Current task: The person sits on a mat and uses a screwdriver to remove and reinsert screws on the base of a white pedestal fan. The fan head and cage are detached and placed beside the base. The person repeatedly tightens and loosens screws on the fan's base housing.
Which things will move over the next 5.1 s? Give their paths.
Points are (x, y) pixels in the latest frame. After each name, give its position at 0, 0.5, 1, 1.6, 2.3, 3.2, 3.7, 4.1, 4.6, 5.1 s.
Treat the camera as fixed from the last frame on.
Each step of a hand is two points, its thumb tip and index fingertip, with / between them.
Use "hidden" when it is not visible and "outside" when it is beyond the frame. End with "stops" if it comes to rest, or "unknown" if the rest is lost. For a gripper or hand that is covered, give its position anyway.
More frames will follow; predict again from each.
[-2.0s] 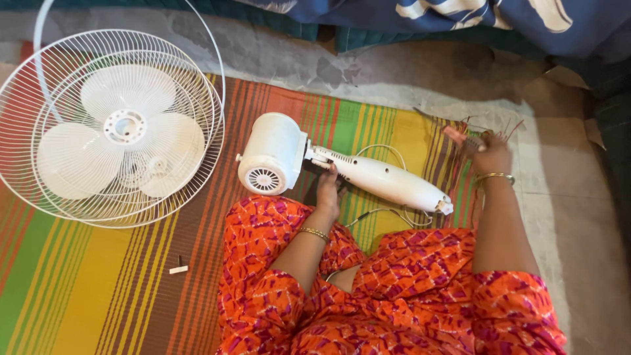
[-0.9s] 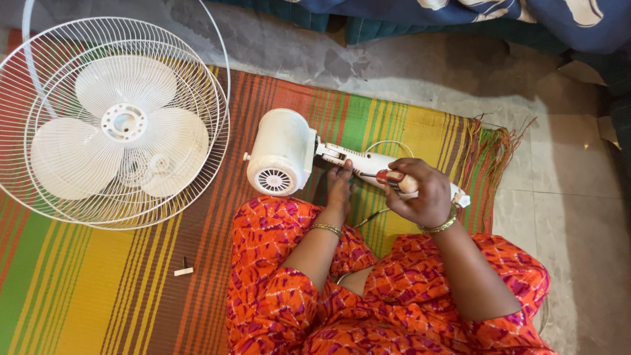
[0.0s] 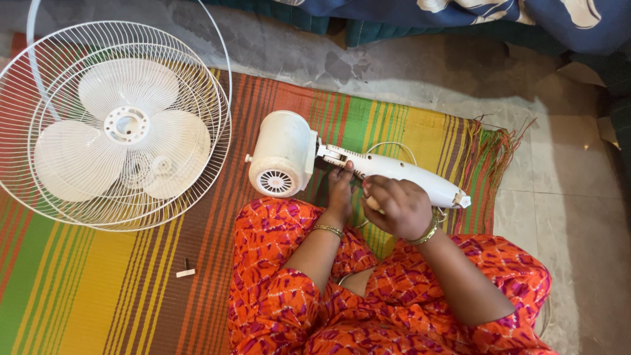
screwdriver with flag-pattern handle: (368, 190) (372, 175) (371, 176) (365, 171) (377, 175) stops
left hand: (349, 162)/(347, 163) (349, 162)/(347, 162) (347, 161)/(344, 162) (363, 171)/(342, 156) (375, 185)/(377, 164) (379, 189)/(384, 163) (376, 189)/(381, 165) (374, 185)/(376, 168) (373, 187)/(374, 172) (372, 187)/(379, 168)
right hand: (362, 200)/(371, 186) (359, 183)/(383, 163) (387, 192)/(360, 177) (361, 165)/(381, 160) (373, 186)/(388, 175) (365, 178)/(393, 170) (375, 191)/(388, 176) (374, 198)/(379, 168) (362, 182)/(393, 172) (366, 183)/(391, 176)

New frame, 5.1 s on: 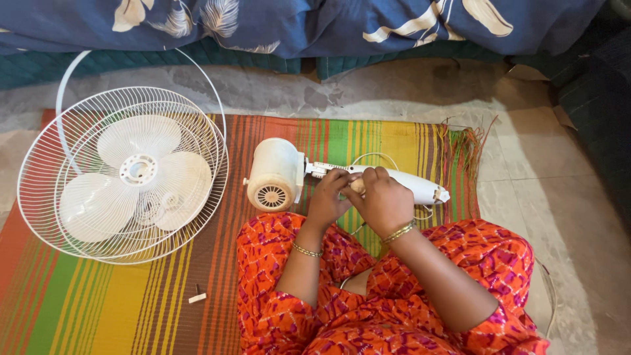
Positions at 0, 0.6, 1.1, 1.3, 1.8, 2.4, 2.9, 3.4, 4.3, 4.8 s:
screwdriver with flag-pattern handle: (356, 183) (356, 187) (353, 188) (354, 189) (354, 191) (349, 194) (345, 196) (346, 198) (358, 197) (428, 128)
left hand: (355, 196)/(357, 177) (354, 193)/(354, 178) (353, 196)/(354, 179) (354, 197)/(355, 180) (353, 196)/(351, 181) (351, 196)/(347, 181) (340, 193)/(338, 176) (347, 199)/(347, 185) (345, 196)/(339, 188) (347, 189)/(337, 189)
right hand: (346, 191)/(367, 182) (360, 193)/(355, 180) (349, 207)/(348, 182) (348, 201)/(357, 184) (356, 198)/(353, 181) (351, 203)/(349, 185) (343, 210)/(349, 183) (339, 208)/(357, 196) (349, 197)/(368, 193) (470, 120)/(468, 125)

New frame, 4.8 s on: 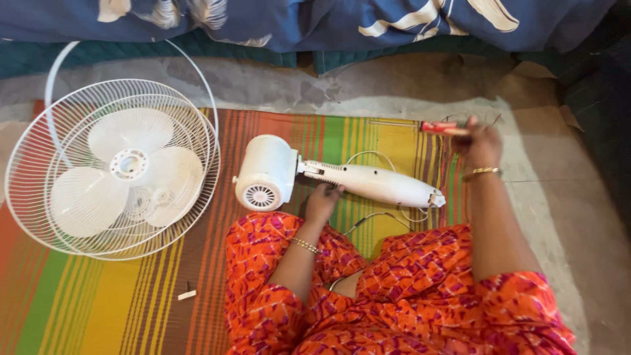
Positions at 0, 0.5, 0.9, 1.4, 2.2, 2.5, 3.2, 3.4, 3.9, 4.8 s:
white fan motor and stand housing: (330, 174) (324, 176) (325, 180) (318, 191) (313, 192) (309, 184) (316, 174) (313, 175) (307, 177) (314, 179)
screwdriver with flag-pattern handle: (426, 127) (400, 152) stops
left hand: (342, 188)/(331, 188) (340, 182)/(334, 188) (326, 180)/(331, 186) (312, 179)/(308, 180) (313, 179)/(306, 178) (310, 168)/(296, 168) (308, 163)/(311, 166) (299, 164)/(302, 165) (270, 174)/(260, 174) (261, 176)/(259, 176)
right hand: (470, 119)/(468, 125) (428, 157)/(429, 157) (394, 159)/(400, 157) (386, 181)/(390, 192) (388, 180)/(398, 177) (387, 179)/(396, 177) (402, 187)/(402, 184) (397, 188)/(397, 185) (393, 172)/(397, 171) (377, 175)/(382, 175)

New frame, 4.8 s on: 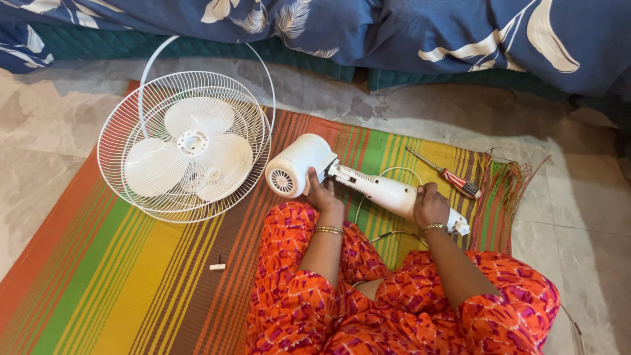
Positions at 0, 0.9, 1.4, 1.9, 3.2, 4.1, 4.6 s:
white fan motor and stand housing: (359, 182) (332, 167) (338, 168) (338, 164) (343, 169) stops
left hand: (311, 170)/(308, 171) (285, 165)/(286, 162) (294, 157)/(295, 157) (356, 174)/(336, 168) (382, 182)/(366, 189) (381, 182)/(368, 187) (380, 183)/(362, 188)
right hand: (421, 188)/(426, 190) (392, 178)/(393, 177) (394, 176)/(397, 177) (397, 171)/(401, 172) (408, 211)/(406, 207) (387, 222)/(388, 221) (397, 217)/(399, 215)

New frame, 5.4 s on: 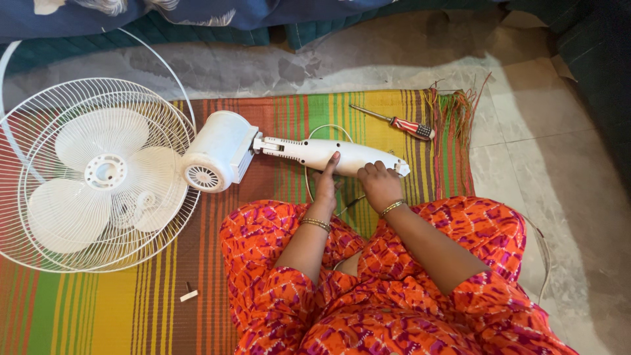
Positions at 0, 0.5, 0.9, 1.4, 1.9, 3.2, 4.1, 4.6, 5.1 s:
screwdriver with flag-pattern handle: (392, 121) (392, 121) (392, 121) (392, 121) (392, 121) (395, 128) (401, 189) (388, 186) (383, 186)
right hand: (365, 180)/(365, 178) (364, 183)/(361, 178) (365, 183)/(363, 179) (365, 184)/(363, 178) (367, 179)/(367, 176) (419, 147)/(423, 129) (418, 193)/(426, 181) (397, 199)/(403, 183) (384, 194)/(395, 177)

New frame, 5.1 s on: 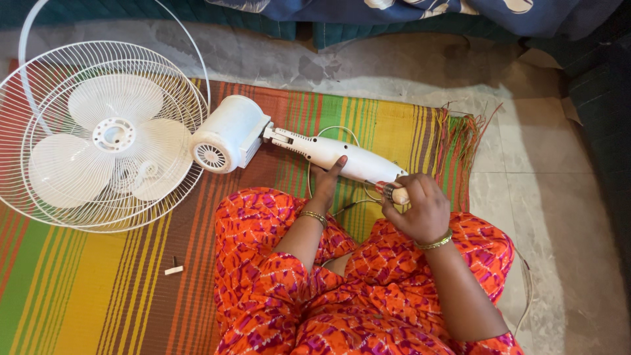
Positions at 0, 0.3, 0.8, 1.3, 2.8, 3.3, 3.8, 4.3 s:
screwdriver with flag-pattern handle: (385, 189) (383, 185) (382, 189) (383, 189) (392, 179) (393, 185) stops
left hand: (346, 159)/(315, 157) (345, 159)/(314, 157) (348, 159)/(319, 156) (347, 159)/(321, 155) (386, 190)/(387, 180) (389, 200)/(391, 179) (381, 192)/(394, 172) (385, 192)/(391, 176)
right hand: (386, 196)/(400, 181) (379, 196)/(379, 180) (386, 204)/(379, 195) (388, 203)/(383, 195) (379, 182)/(411, 180) (387, 193)/(409, 189) (396, 201)/(401, 185) (395, 201)/(405, 177)

